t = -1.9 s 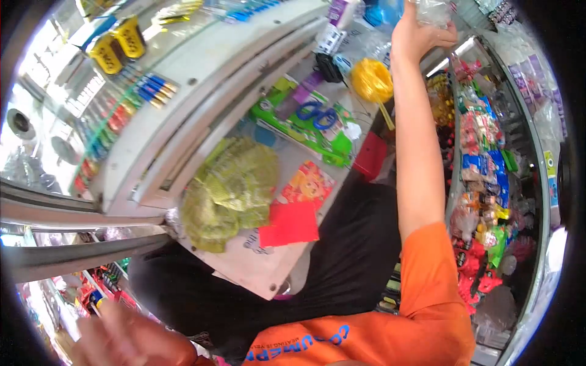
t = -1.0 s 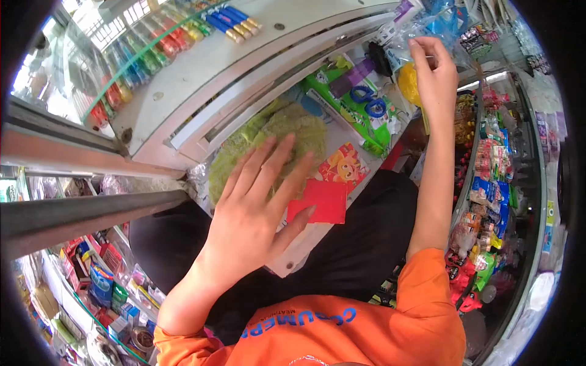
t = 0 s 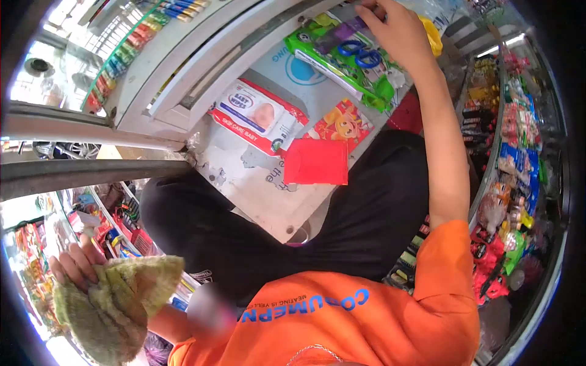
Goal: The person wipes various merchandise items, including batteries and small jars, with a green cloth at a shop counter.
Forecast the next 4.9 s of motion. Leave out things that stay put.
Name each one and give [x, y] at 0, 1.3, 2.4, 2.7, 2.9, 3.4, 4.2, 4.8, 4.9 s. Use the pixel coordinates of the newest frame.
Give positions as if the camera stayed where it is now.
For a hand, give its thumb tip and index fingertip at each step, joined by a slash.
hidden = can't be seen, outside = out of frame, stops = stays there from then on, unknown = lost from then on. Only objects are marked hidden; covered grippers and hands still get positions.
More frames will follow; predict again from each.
green cloth: [114, 302] [164, 236] [137, 243] [69, 190] [61, 141] [185, 87] outside outside outside
white-framed glass drawer: [243, 48] [279, 51] [317, 97] [320, 95] [320, 102] [293, 100] stops
left hand: [79, 283]/[72, 262] [132, 253]/[123, 230] [87, 276]/[76, 217] unknown
right hand: [362, 11]/[368, 10] [341, 50]/[351, 45] [400, 101]/[400, 92] [401, 103]/[401, 93] [405, 101]/[405, 94] [350, 112]/[405, 0] outside outside outside

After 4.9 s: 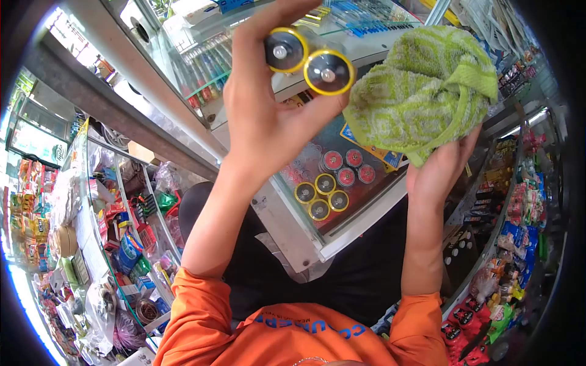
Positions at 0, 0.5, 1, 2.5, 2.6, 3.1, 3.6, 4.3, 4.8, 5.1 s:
green cloth: [423, 93] [413, 98] [388, 116] [376, 122] [381, 122] [376, 145] [362, 137] [385, 161] [378, 159] [422, 157]
two-pack of large yellow batteries: [308, 61] [363, 112] [345, 91] [331, 75] [341, 80] [342, 106] [324, 88] [358, 128] [347, 76] [244, 16]
left hand: [341, 82]/[285, 7] [351, 146]/[365, 73] [353, 125]/[331, 45] [351, 85]/[314, 44] [354, 89]/[322, 48] [354, 91]/[342, 73] [325, 68]/[338, 54] [386, 107]/[371, 84] [387, 66]/[332, 24] [265, 16]/[207, 1]
right hand: [448, 108]/[466, 85] [412, 126]/[431, 87] [418, 133]/[416, 74] [370, 118]/[388, 103] [375, 118]/[396, 100] [375, 114]/[388, 97] [367, 124]/[379, 106] [393, 123]/[404, 101] [395, 126]/[406, 106] [446, 122]/[452, 110]

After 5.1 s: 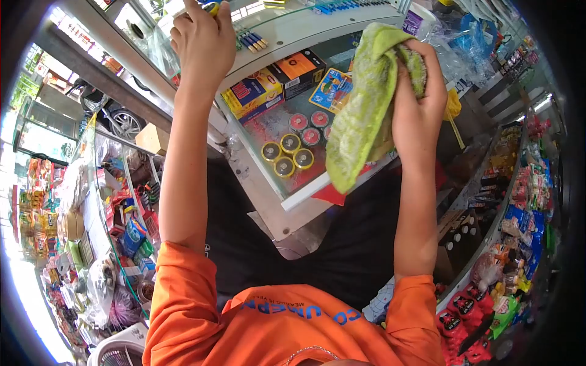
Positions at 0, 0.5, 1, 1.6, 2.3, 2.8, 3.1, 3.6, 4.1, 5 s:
green cloth: [371, 101] [388, 107] [382, 104] [297, 98] [271, 94] [295, 97] [258, 104] [262, 111] [266, 88] [297, 105]
two-pack of large yellow batteries: [209, 9] [198, 20] [190, 29] stops
pack of small yellow batteries: hidden hidden hidden [286, 31] [256, 52] [260, 68] [256, 65] [247, 60] [236, 53] [261, 82]
left hand: [223, 6]/[181, 2] [249, 2]/outside outside [276, 45]/[306, 62] [245, 66]/[264, 49] [232, 61]/[248, 44] [234, 71]/[258, 57] [204, 72]/[258, 55] [211, 27]/[257, 19] [257, 50]/[260, 65]
right hand: [390, 63]/[394, 50] [422, 68]/[421, 56] [412, 66]/[413, 53] [298, 75]/[312, 57] [268, 80]/[273, 53] [298, 67]/[303, 43] [262, 80]/[261, 49] [251, 92]/[255, 55] [264, 62]/[276, 35] [301, 80]/[289, 43]

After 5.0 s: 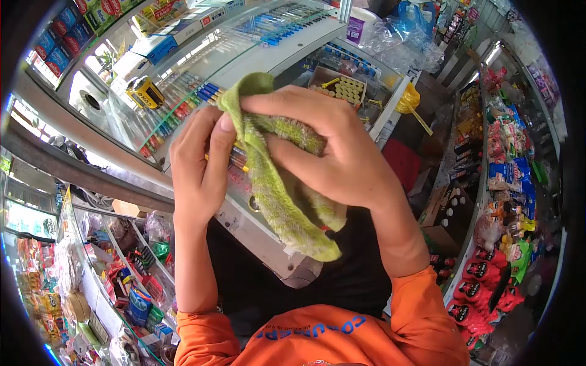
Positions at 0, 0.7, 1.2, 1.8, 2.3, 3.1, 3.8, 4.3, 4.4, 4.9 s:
green cloth: [279, 165] [289, 132] [335, 114] [378, 81] [356, 86] [286, 115] [246, 140] [266, 136] [262, 136] [281, 128]
pack of small yellow batteries: [235, 146] [224, 47] hidden hidden hidden [238, 31] stops
two-pack of large yellow batteries: [281, 195] [281, 195] [281, 195] [281, 195] [271, 184] [249, 83] [215, 117] [234, 119] [227, 118] [207, 115]
left hand: [224, 113]/[228, 125] [235, 59]/[239, 53] [253, 25]/[233, 22] [287, 141]/[263, 118] [282, 199]/[255, 140] [214, 81]/[260, 57] [185, 106]/[228, 83] [204, 103]/[248, 103] [198, 103]/[251, 100] [149, 122]/[216, 90]
right hand: [276, 137]/[256, 102] [296, 111]/[284, 76] [348, 65]/[345, 48] [427, 62]/[424, 50] [408, 57]/[402, 44] [272, 108]/[276, 83] [245, 118]/[232, 93] [250, 133]/[250, 93] [253, 130]/[251, 95] [290, 86]/[299, 62]

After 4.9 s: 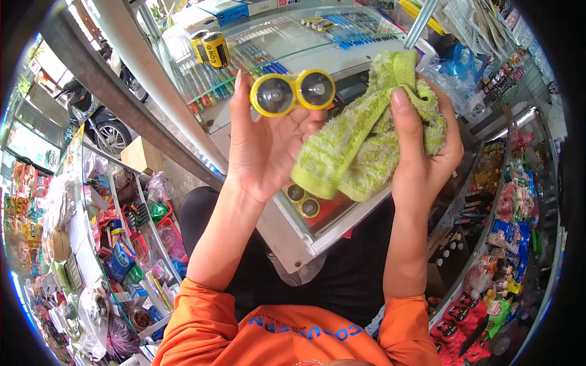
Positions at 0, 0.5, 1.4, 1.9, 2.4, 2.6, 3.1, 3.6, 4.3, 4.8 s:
green cloth: [371, 133] [330, 125] [310, 145] [323, 143] [321, 129] [317, 132] [324, 147] [320, 134] [318, 153] [322, 144]
two-pack of large yellow batteries: [293, 92] [280, 97] [262, 77] [285, 97] [275, 94] [278, 91] [290, 91] [278, 95] [284, 82] [301, 84]
left hand: [224, 77]/[306, 73] [222, 84]/[293, 69] [204, 74]/[289, 71] [216, 79]/[297, 71] [218, 86]/[289, 72] [220, 79]/[286, 67] [255, 104]/[290, 76] [226, 76]/[285, 81] [307, 106]/[255, 69] [262, 83]/[293, 76]
right hand: [394, 100]/[403, 83] [337, 163]/[331, 106] [310, 151]/[327, 93] [344, 133]/[342, 75] [333, 143]/[312, 87] [337, 138]/[321, 73] [340, 135]/[341, 64] [338, 139]/[318, 80] [351, 136]/[329, 74] [340, 144]/[321, 78]

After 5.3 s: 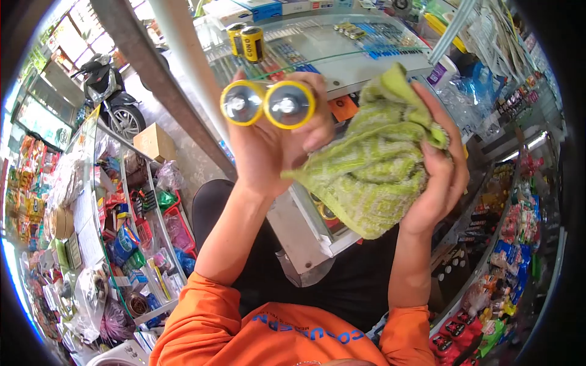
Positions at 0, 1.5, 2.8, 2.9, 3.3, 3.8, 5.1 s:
green cloth: [380, 156] [361, 164] [334, 166] [349, 165] [358, 165] [338, 161] [341, 147]
two-pack of large yellow batteries: [267, 103] [331, 122] [316, 123] [325, 125] [332, 124] [304, 107] [322, 127]
left hand: [226, 74]/[320, 85] [359, 157]/[345, 81] [341, 134]/[339, 88] [342, 141]/[343, 96] [352, 134]/[351, 90] [271, 90]/[311, 84] [337, 122]/[325, 83]
right hand: [430, 143]/[415, 91] [390, 160]/[365, 98] [348, 159]/[345, 101] [369, 150]/[360, 100] [374, 135]/[368, 103] [340, 151]/[328, 116] [303, 181]/[352, 87]

